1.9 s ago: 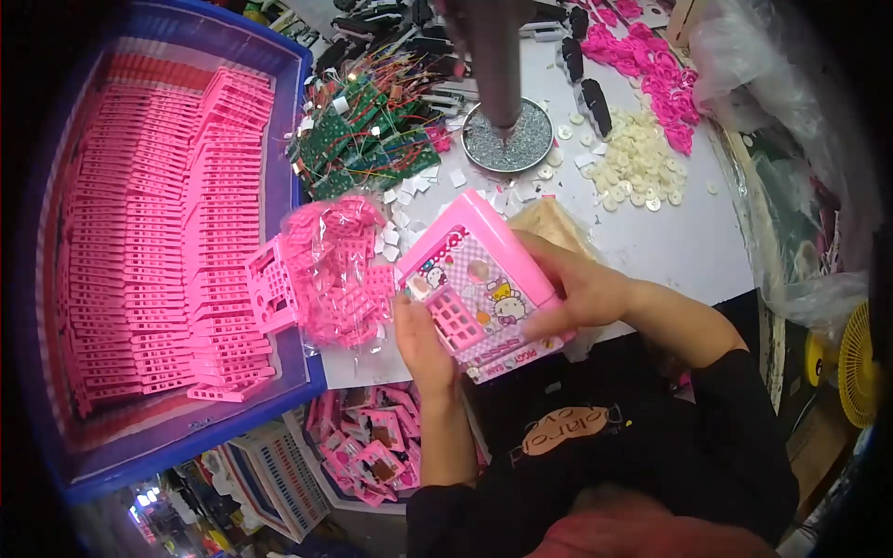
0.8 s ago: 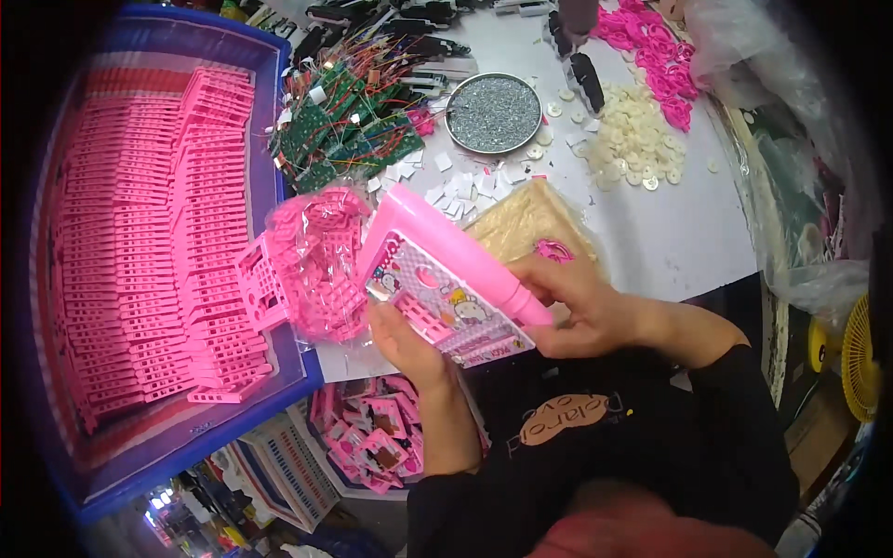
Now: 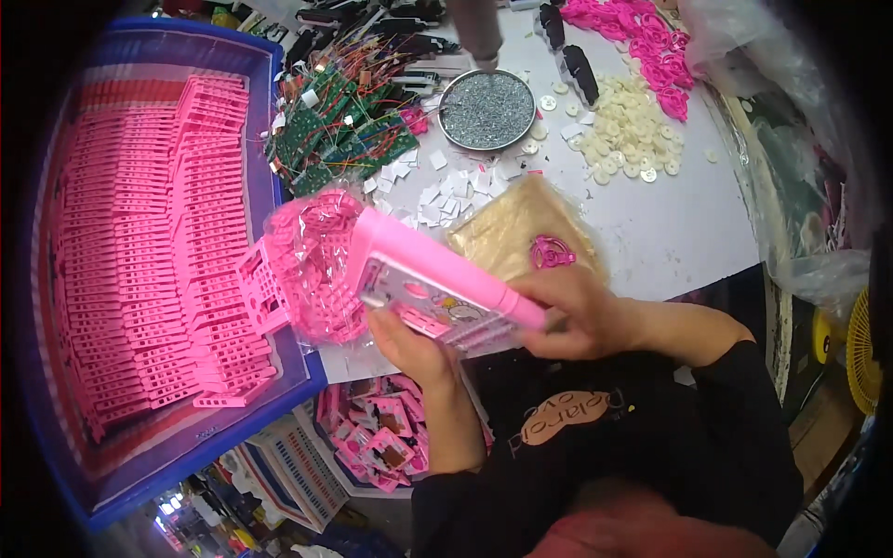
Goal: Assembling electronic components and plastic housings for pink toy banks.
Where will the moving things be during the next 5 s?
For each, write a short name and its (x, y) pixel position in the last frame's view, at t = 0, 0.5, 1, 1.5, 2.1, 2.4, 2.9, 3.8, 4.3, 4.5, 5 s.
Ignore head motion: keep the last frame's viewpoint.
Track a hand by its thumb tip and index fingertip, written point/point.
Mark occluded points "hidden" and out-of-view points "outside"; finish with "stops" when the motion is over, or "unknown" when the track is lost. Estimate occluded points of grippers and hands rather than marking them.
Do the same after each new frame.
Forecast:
pink toy bank front panel: (444, 283) (432, 256) (463, 219) (536, 257) (520, 255) stops
small white plastic gear: (530, 145) (530, 145) (530, 145) (530, 145) (530, 145) (526, 145) (529, 252) hidden hidden (548, 258) (548, 258)
dark electric screwdriver: (476, 28) (476, 28) (476, 28) (476, 28) (476, 28) (476, 28) (476, 28) (476, 28) (476, 28) (476, 28) (571, 65)
left hand: (371, 315)/(378, 281) (336, 299)/(369, 270) (429, 284)/(431, 264) (516, 339)/(535, 316) (539, 322)/(535, 284) (545, 326)/(541, 289) (534, 256)/(534, 268) (547, 297)/(532, 263) (505, 182)/(495, 173) (488, 125)/(479, 124) (507, 148)/(498, 147)
right hand: (524, 342)/(496, 298) (526, 302)/(512, 276) (556, 261)/(535, 238) (590, 278)/(572, 235) (571, 248)/(555, 216) (530, 155)/(534, 145) (543, 252)/(543, 242) (555, 244)/(549, 227) (555, 249)/(553, 226) (578, 193)/(586, 159) (511, 73)/(478, 30)

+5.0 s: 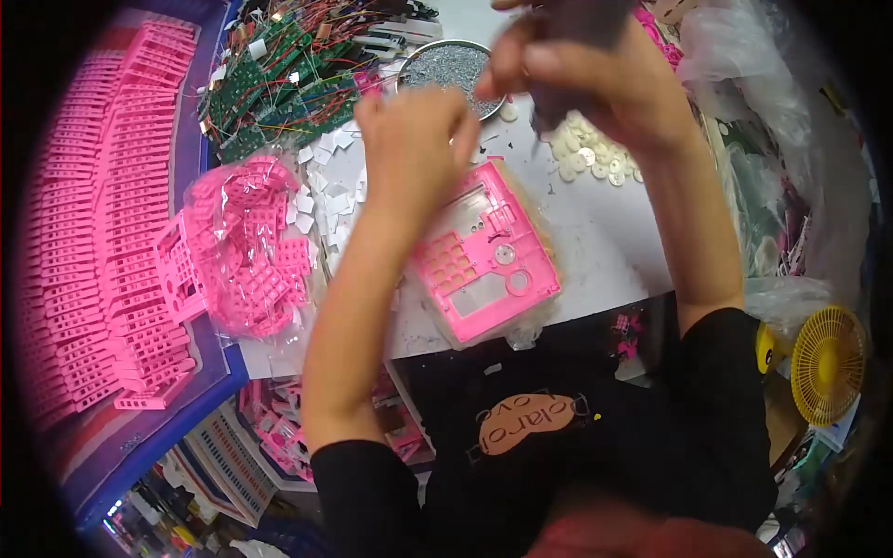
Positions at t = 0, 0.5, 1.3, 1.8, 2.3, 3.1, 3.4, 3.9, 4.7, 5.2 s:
dark electric screwdriver: (579, 49) (697, 234) (586, 224) (686, 76) (697, 40) hidden hidden outside stops
pink button keypad: hidden hidden hidden hidden (274, 237) (444, 349) (434, 281) (426, 280) (432, 288) (437, 294)
green and brown wired circuit board: hidden hidden hidden hidden hidden hidden hidden hidden (282, 53) (161, 137)
left hand: (470, 128)/(460, 125) (512, 278)/(510, 273) (507, 278)/(495, 257) (304, 250)/(281, 239) (268, 238)/(267, 231) (451, 355)/(460, 334) (442, 326)/(436, 304) (414, 305)/(405, 282) (260, 70)/(236, 90) (156, 140)/(147, 134)
right hand: (520, 38)/outside (549, 301)/(548, 242) (497, 270)/(505, 238) (607, 111)/(583, 61) (621, 112)/(648, 59) (485, 346)/(469, 323) (463, 270)/(458, 250) (483, 331)/(435, 261) (490, 342)/(437, 272) (473, 305)/(463, 283)

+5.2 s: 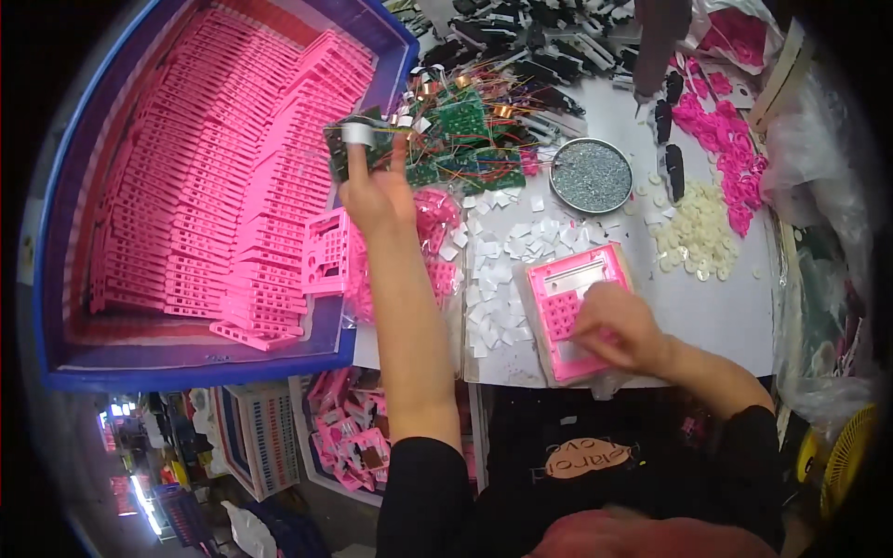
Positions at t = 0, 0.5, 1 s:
green and brown wired circuit board: (359, 144) (515, 278) (480, 300)
left hand: (355, 144)/(346, 135) (502, 330)/(488, 292) (476, 316)/(481, 291)
right hand: (575, 348)/(573, 328) (535, 267)/(525, 265) (558, 268)/(555, 278)

